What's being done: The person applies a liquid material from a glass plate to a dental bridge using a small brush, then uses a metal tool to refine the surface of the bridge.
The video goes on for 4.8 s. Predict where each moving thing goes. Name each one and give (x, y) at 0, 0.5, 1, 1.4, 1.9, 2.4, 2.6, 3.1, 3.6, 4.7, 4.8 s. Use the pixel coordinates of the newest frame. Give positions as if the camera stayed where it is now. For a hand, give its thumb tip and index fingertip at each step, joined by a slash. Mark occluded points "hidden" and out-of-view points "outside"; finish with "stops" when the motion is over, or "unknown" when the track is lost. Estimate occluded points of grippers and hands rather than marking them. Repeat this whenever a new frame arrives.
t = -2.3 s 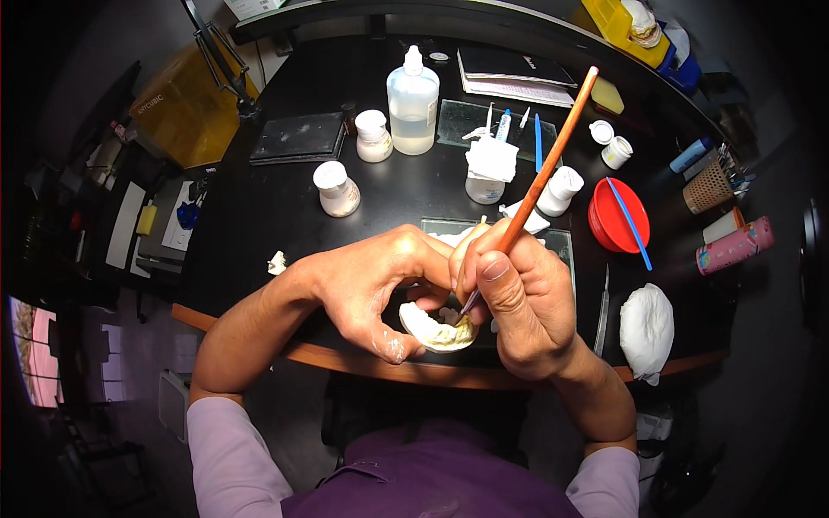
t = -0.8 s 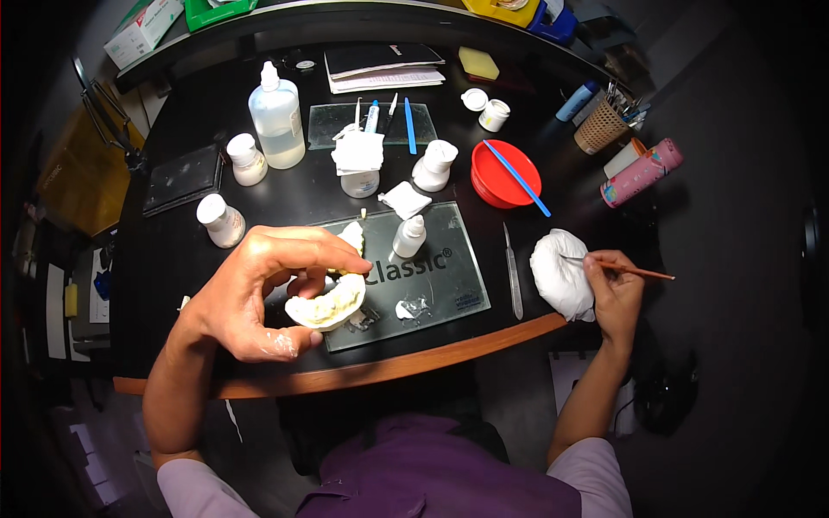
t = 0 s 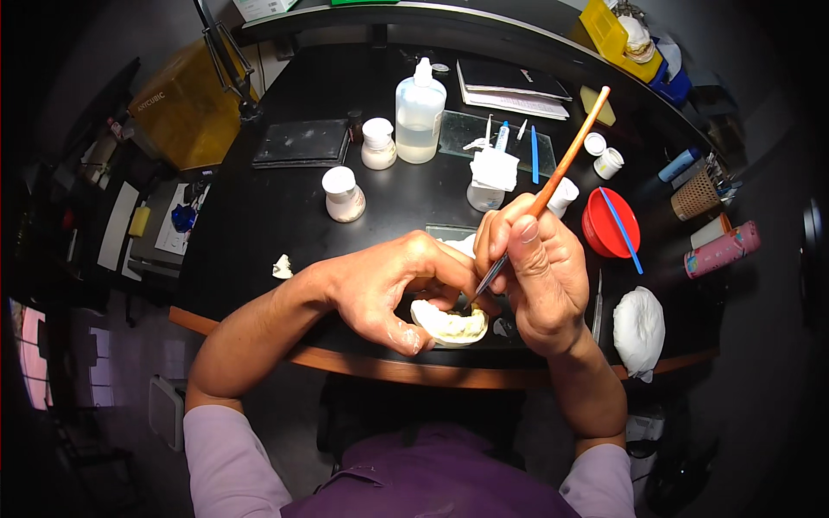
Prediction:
plaster dental model with bridge: (449, 324) (446, 330) (445, 331) (444, 331) (444, 333) (445, 334) (444, 334) (445, 333) (445, 335) (456, 271) (456, 272)
small brush with orange wooden handle: (544, 197) (525, 201) (522, 199) (522, 199) (522, 200) (529, 205) (522, 202) (520, 203) (528, 206) (598, 265) (599, 266)
left hand: (419, 346)/(479, 310) (414, 351)/(462, 314) (410, 349)/(462, 315) (409, 353)/(456, 317) (413, 354)/(457, 319) (413, 356)/(463, 318) (411, 353)/(456, 317) (412, 354)/(454, 320) (415, 356)/(457, 320) (437, 308)/(492, 244) (437, 308)/(491, 244)
right hand: (523, 218)/(491, 249) (504, 223)/(481, 261) (500, 228)/(479, 267) (501, 230)/(479, 270) (502, 232)/(477, 272) (517, 227)/(484, 265) (504, 231)/(479, 269) (500, 233)/(478, 273) (515, 229)/(483, 267) (537, 257)/(544, 243) (536, 254)/(543, 243)

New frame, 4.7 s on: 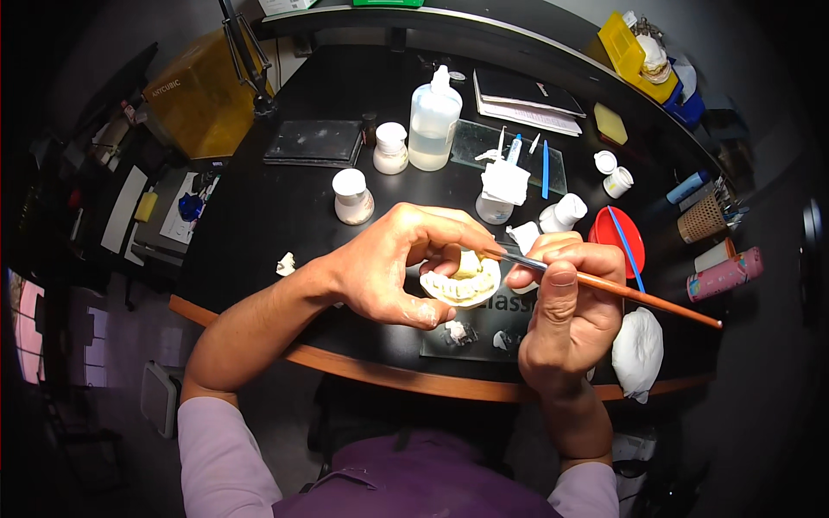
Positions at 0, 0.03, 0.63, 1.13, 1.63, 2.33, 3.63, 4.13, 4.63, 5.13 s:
plaster dental model with bridge: (461, 281) (462, 282) (459, 281) (458, 281) (470, 282) (468, 279) (461, 280) (459, 302) (455, 332) (451, 336)
small brush with orange wooden handle: (604, 285) (605, 286) (607, 290) (608, 286) (563, 338) (528, 385) (551, 371) (596, 237) (549, 216) (538, 216)
left hand: (439, 317)/(499, 257) (439, 317)/(498, 256) (438, 318)/(495, 257) (439, 316)/(494, 256) (453, 317)/(504, 247) (453, 318)/(497, 241) (445, 321)/(498, 244) (434, 328)/(499, 287) (425, 348)/(481, 319) (419, 353)/(474, 324)
right hand: (543, 273)/(551, 260) (543, 270)/(550, 260) (541, 286)/(541, 273) (532, 277)/(536, 267) (510, 305)/(541, 288) (486, 326)/(506, 334) (503, 324)/(526, 321) (568, 238)/(543, 242) (526, 245)/(497, 273) (508, 258)/(483, 287)

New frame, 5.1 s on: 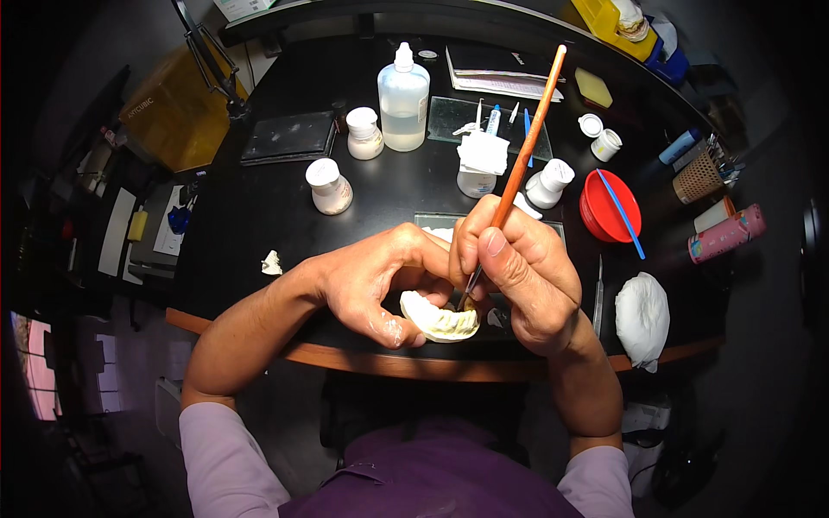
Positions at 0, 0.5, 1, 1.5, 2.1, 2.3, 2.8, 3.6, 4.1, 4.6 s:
plaster dental model with bridge: (439, 319) (437, 321) (436, 321) (435, 322) (436, 322) (435, 323) (434, 322) (433, 324) (443, 310) (440, 260)
small brush with orange wooden handle: (514, 181) (512, 180) (511, 180) (509, 179) (511, 179) (510, 180) (509, 181) (509, 180) (559, 190) (553, 324)
left hand: (407, 339)/(463, 304) (407, 342)/(462, 307) (405, 344)/(462, 310) (404, 343)/(459, 311) (402, 347)/(456, 313) (404, 347)/(454, 313) (402, 345)/(460, 311) (401, 348)/(457, 312) (412, 338)/(481, 294) (420, 305)/(480, 227)
right hand: (485, 230)/(463, 264) (481, 234)/(465, 271) (475, 238)/(460, 274) (477, 238)/(460, 276) (478, 240)/(460, 275) (477, 241)/(459, 276) (477, 241)/(458, 276) (475, 241)/(459, 278) (529, 222)/(495, 242) (500, 299)/(516, 267)

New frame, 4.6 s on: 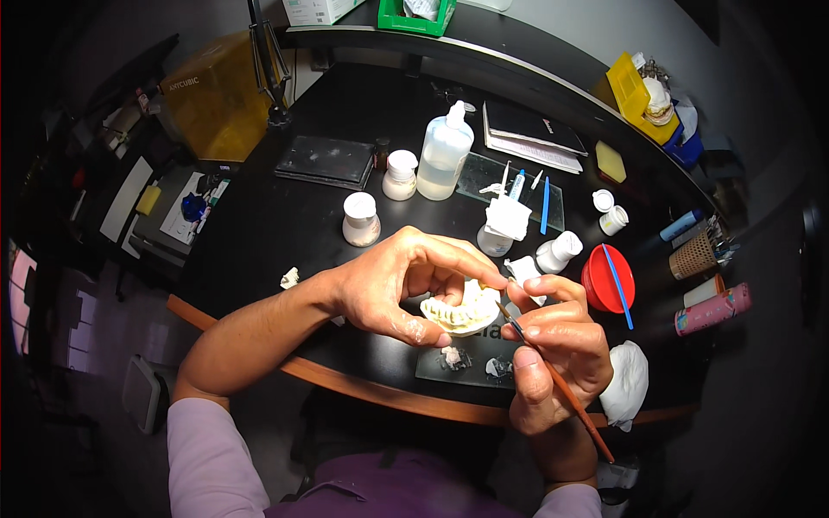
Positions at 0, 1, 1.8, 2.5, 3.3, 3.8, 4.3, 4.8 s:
plaster dental model with bridge: (461, 310) (462, 311) (461, 314) (456, 261) (454, 303) stops
small brush with orange wooden handle: (554, 377) (555, 382) (553, 386) (562, 405) (569, 399) (550, 425) (549, 424) (560, 364)
small dropper bottle: hidden hidden hidden (527, 302) (532, 361) (518, 390) (517, 388) (551, 324)
left hand: (437, 347)/(500, 286) (440, 344)/(503, 284) (437, 348)/(500, 288) (451, 290)/(472, 227) (429, 333)/(491, 274) (434, 336)/(494, 272) (433, 335)/(495, 275) (431, 334)/(491, 270)
right hand: (512, 351)/(531, 326) (516, 348)/(531, 336) (512, 353)/(526, 341) (547, 370)/(550, 366) (531, 372)/(562, 362) (524, 405)/(534, 378) (522, 404)/(533, 376) (541, 337)/(560, 313)

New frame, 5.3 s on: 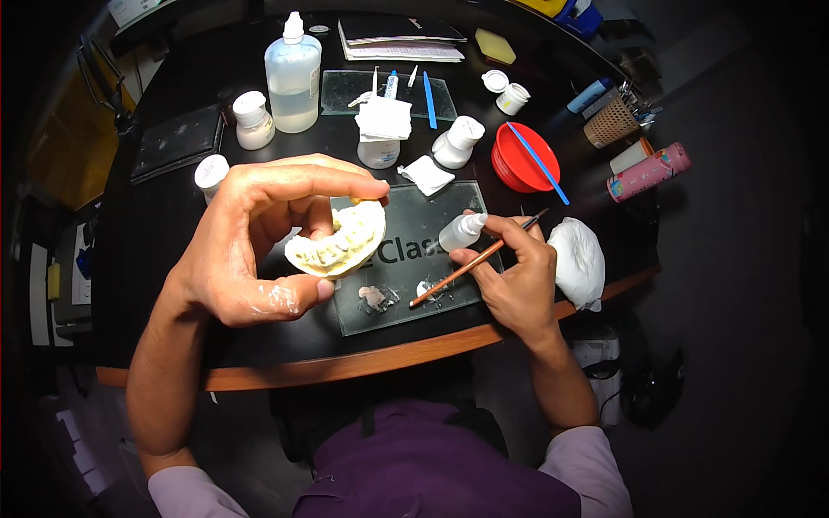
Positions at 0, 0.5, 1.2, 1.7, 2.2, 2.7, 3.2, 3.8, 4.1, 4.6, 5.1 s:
small brush with orange wooden handle: (479, 258) (547, 178) (504, 370) (483, 377) (492, 375) (488, 374) (490, 366) stops
blue plastic mixing spatula: (539, 163) (532, 150) (463, 310) (450, 321) (458, 313) stops
left hand: (315, 293)/(371, 186) (312, 285)/(360, 185) (299, 291)/(352, 184) (303, 299)/(354, 188) (306, 300)/(357, 190) (311, 309)/(365, 188) (307, 309)/(364, 191) (303, 308)/(378, 204) (305, 301)/(383, 206) (315, 302)/(385, 202) (308, 308)/(378, 207)
right hand: (457, 251)/(477, 220) (537, 157)/(559, 163) (472, 332)/(501, 350) (464, 340)/(491, 362) (467, 338)/(494, 358) (467, 335)/(494, 359) (469, 332)/(495, 356) stops

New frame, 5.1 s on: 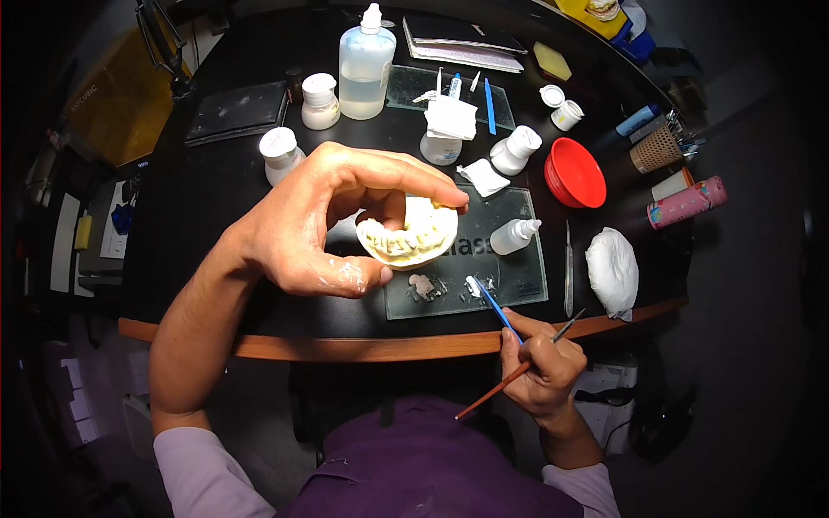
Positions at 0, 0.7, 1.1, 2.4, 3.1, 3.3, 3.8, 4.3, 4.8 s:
plaster dental model with bridge: (409, 234) (408, 237) (410, 236) (408, 240) (412, 237) (404, 236) (404, 234) (407, 226) (421, 216)
small brush with orange wooden handle: (522, 368) (520, 364) (518, 372) (523, 372) (620, 327) (633, 214) (598, 185) (662, 272) (636, 241)
blue plastic mixing spatula: (499, 312) (498, 308) (495, 320) (500, 314) (620, 244) (603, 175) (587, 179) (637, 225) (626, 187)
left hand: (371, 284)/(447, 200) (366, 286)/(449, 202) (369, 286)/(451, 200) (364, 289)/(448, 206) (372, 293)/(450, 205) (369, 286)/(443, 200) (371, 281)/(439, 203) (388, 274)/(440, 192) (407, 256)/(456, 190)
right hand: (505, 331)/(526, 355) (509, 328)/(528, 354) (505, 334)/(527, 362) (505, 332)/(528, 358) (619, 267)/(629, 290) (614, 191)/(638, 201) (606, 176)/(622, 171) (649, 246)/(672, 251) (633, 209)/(651, 229)

